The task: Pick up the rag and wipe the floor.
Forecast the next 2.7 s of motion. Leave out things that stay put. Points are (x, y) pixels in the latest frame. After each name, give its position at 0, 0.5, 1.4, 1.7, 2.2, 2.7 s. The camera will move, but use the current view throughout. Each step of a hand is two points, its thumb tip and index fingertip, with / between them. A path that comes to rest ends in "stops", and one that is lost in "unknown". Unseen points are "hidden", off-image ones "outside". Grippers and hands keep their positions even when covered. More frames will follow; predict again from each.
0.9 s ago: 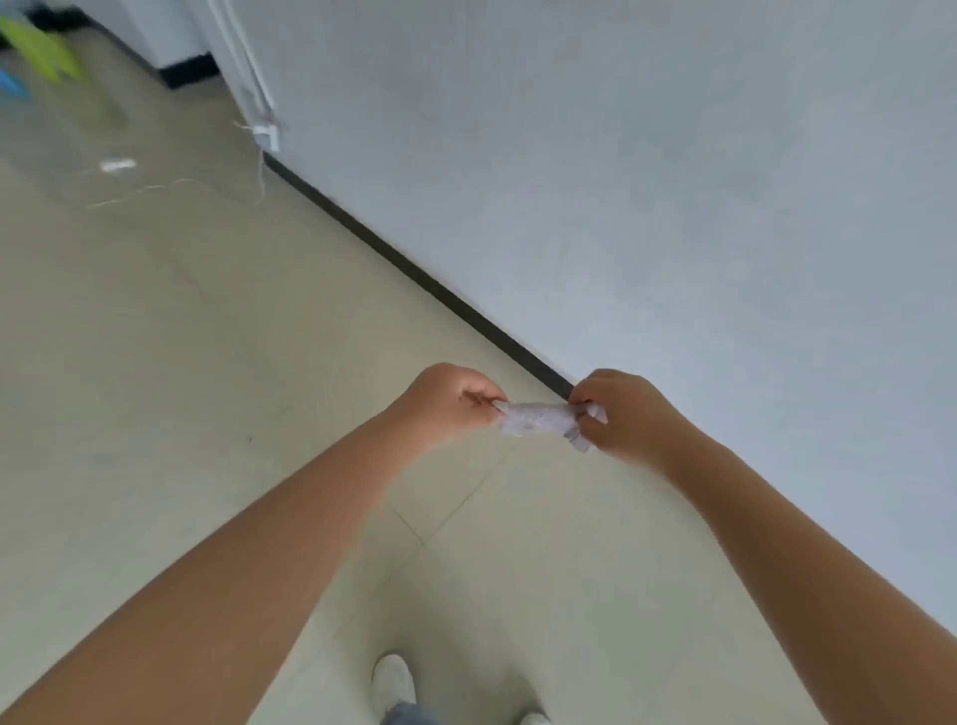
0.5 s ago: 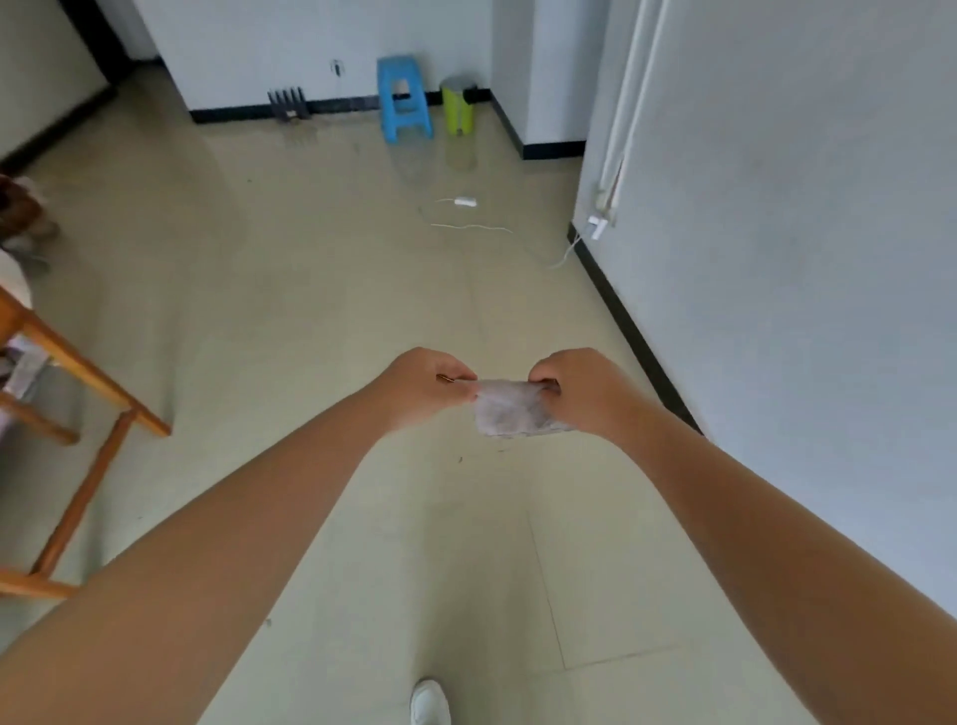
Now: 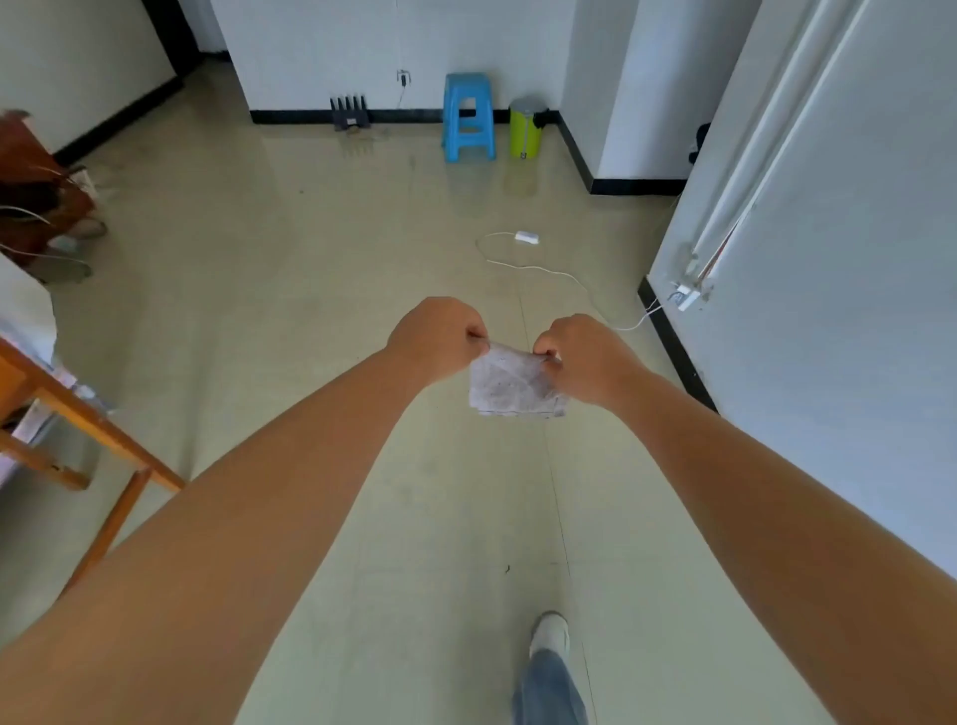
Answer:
small grey rag: (516, 383) (488, 142) (440, 7) outside outside (461, 20)
left hand: (475, 334)/(480, 344) (462, 111)/(466, 122) outside outside outside (454, 11)/(455, 17)
right hand: (552, 351)/(535, 359) (507, 121)/(499, 136) outside/(445, 4) outside outside (467, 13)/(465, 18)

